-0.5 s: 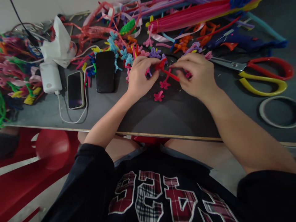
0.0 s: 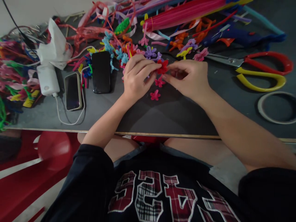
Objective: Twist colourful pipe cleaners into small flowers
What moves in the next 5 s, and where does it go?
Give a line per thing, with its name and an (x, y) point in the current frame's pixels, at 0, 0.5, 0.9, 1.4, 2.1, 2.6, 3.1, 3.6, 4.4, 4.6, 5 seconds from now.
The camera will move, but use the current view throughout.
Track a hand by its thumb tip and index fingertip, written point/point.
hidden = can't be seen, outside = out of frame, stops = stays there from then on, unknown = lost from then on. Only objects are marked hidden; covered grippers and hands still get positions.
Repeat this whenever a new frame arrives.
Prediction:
red pipe-cleaner flower: (162, 66) (157, 62) (142, 57) (160, 63) (158, 62) (162, 58) (178, 43) (183, 40) (191, 35) (197, 31) (198, 29)
hot pink pipe-cleaner flower: (160, 82) (160, 82) (159, 75) (172, 60) (171, 62) (175, 59) (191, 48) (196, 47) (196, 45) (199, 43) (200, 42)
left hand: (155, 72)/(158, 66) (156, 69)/(157, 68) (146, 60)/(150, 60) (160, 72)/(159, 70) (159, 69)/(157, 68) (160, 71)/(160, 66) (163, 75)/(162, 75) (167, 83)/(164, 82) (168, 87)/(166, 84) (168, 85)/(165, 84) (164, 82)/(161, 76)
right hand: (157, 78)/(161, 74) (160, 72)/(159, 73) (160, 72)/(160, 72) (157, 73)/(160, 71) (159, 74)/(158, 73) (156, 74)/(163, 72) (164, 63)/(171, 62) (174, 59)/(174, 62) (174, 56)/(176, 60) (180, 50)/(180, 56) (183, 52)/(181, 57)

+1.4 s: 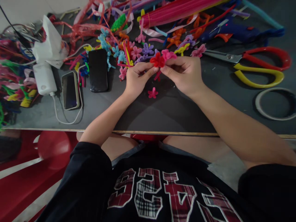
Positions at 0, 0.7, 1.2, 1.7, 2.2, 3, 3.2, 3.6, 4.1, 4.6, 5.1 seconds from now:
red pipe-cleaner flower: (157, 60) (154, 59) (159, 55) (174, 39) (179, 36) (188, 30) (193, 26) (194, 24) (177, 37) (175, 38) (188, 28)
hot pink pipe-cleaner flower: (168, 57) (168, 59) (171, 56) (187, 44) (192, 43) (193, 41) (196, 39) (196, 37) (186, 46) (184, 47) (193, 41)
left hand: (157, 69)/(157, 68) (156, 66)/(154, 66) (157, 68)/(157, 63) (160, 72)/(159, 73) (164, 80)/(161, 79) (165, 84)/(163, 81) (165, 83)/(162, 82) (161, 79)/(159, 73) (162, 78)/(161, 75) (159, 76)/(161, 75) (160, 77)/(164, 67)
right hand: (153, 71)/(157, 68) (156, 71)/(156, 71) (152, 71)/(160, 69) (161, 60)/(168, 59) (170, 56)/(171, 59) (170, 53)/(173, 57) (177, 47)/(177, 53) (179, 48)/(178, 53) (168, 58)/(166, 60) (166, 59)/(167, 63) (176, 52)/(176, 55)

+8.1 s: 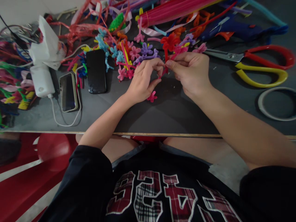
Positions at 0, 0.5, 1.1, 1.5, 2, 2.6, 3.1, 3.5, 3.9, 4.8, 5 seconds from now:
red pipe-cleaner flower: (170, 43) (168, 44) (169, 43) (167, 45) (169, 44) (170, 42) (171, 42) (171, 42) (180, 35) (175, 40) (174, 41)
hot pink pipe-cleaner flower: (181, 49) (179, 51) (180, 50) (178, 51) (179, 51) (181, 49) (181, 49) (182, 50) (188, 45) (185, 48) (184, 49)
left hand: (160, 79)/(163, 65) (160, 81)/(163, 68) (160, 81)/(161, 69) (161, 82)/(161, 72) (160, 81)/(165, 65) (163, 83)/(164, 65) (159, 78)/(162, 63) (159, 78)/(161, 68) (160, 77)/(159, 73) (160, 77)/(160, 78) (159, 77)/(159, 79)
right hand: (163, 62)/(164, 63) (160, 64)/(163, 64) (160, 61)/(162, 63) (160, 63)/(163, 65) (162, 62)/(164, 64) (164, 59)/(162, 60) (164, 61)/(166, 63) (164, 62)/(166, 63) (173, 55)/(171, 59) (167, 57)/(166, 60) (166, 55)/(166, 60)

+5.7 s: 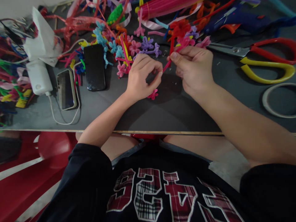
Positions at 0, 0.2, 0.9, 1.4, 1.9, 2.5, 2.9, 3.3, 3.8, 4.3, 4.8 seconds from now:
red pipe-cleaner flower: (180, 30) (193, 15) (155, 63) (156, 71) (156, 66) (155, 64) (157, 66) (159, 67) (160, 68) (165, 63) (148, 50)
hot pink pipe-cleaner flower: (186, 42) (199, 31) (174, 53) (170, 68) (170, 62) (170, 62) (171, 61) (173, 59) (167, 53) (167, 50) (148, 36)
left hand: (163, 73)/(160, 76) (161, 72)/(159, 75) (153, 65)/(155, 65) (155, 67)/(165, 62) (156, 68)/(158, 72) (156, 68)/(156, 72) (155, 70)/(160, 72) (156, 68)/(160, 70) (157, 69)/(163, 71) (157, 67)/(160, 59) (142, 56)/(141, 39)
right hand: (170, 55)/(167, 58) (178, 47)/(175, 52) (155, 66)/(161, 64) (156, 71)/(160, 72) (157, 72)/(158, 71) (155, 73)/(159, 71) (155, 73)/(165, 71) (158, 72)/(164, 68) (156, 70)/(160, 66) (159, 64)/(162, 62) (149, 83)/(141, 79)

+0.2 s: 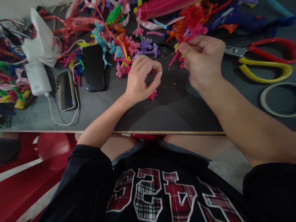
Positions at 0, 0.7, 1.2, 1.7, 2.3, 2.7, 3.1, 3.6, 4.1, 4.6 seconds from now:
red pipe-cleaner flower: (191, 15) (155, 63) (155, 71) (155, 66) (154, 64) (156, 66) (159, 67) (160, 68) (164, 63) (147, 51)
hot pink pipe-cleaner flower: (198, 31) (173, 53) (169, 68) (169, 62) (169, 62) (170, 62) (172, 60) (166, 53) (166, 50) (147, 37)
left hand: (161, 72)/(158, 75) (152, 65)/(155, 65) (154, 67)/(164, 62) (155, 68)/(158, 72) (155, 68)/(156, 72) (154, 70)/(159, 72) (156, 69)/(160, 70) (156, 69)/(163, 71) (156, 67)/(159, 60) (141, 56)/(140, 40)
right hand: (177, 47)/(175, 52) (155, 67)/(160, 64) (156, 71)/(160, 72) (156, 73)/(157, 72) (155, 73)/(158, 71) (154, 74)/(164, 71) (157, 72)/(163, 68) (155, 70)/(159, 66) (158, 65)/(162, 62) (148, 83)/(140, 79)

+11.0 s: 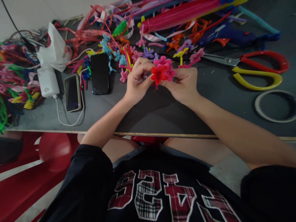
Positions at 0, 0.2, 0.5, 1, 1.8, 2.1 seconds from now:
red pipe-cleaner flower: (159, 74) (161, 72) (156, 80) (159, 81) (139, 58) (153, 71)
hot pink pipe-cleaner flower: (162, 64) (163, 62) (165, 68) (168, 70) (151, 53) (158, 75)
hot pink pipe-cleaner flower: (169, 73) (170, 70) (168, 78) (168, 79) (151, 61) hidden
pink pipe-cleaner flower: (197, 56) (197, 56) (197, 56) (197, 56) (178, 54) (180, 53)
left hand: (156, 77)/(156, 71) (157, 76)/(158, 69) (158, 83)/(154, 78) (162, 87)/(157, 83) (147, 65)/(149, 62) (151, 78)/(151, 77)
right hand: (153, 82)/(157, 85) (153, 81)/(156, 81) (155, 81)/(161, 82) (152, 84)/(163, 87) (169, 64)/(174, 65) (169, 63)/(165, 67)

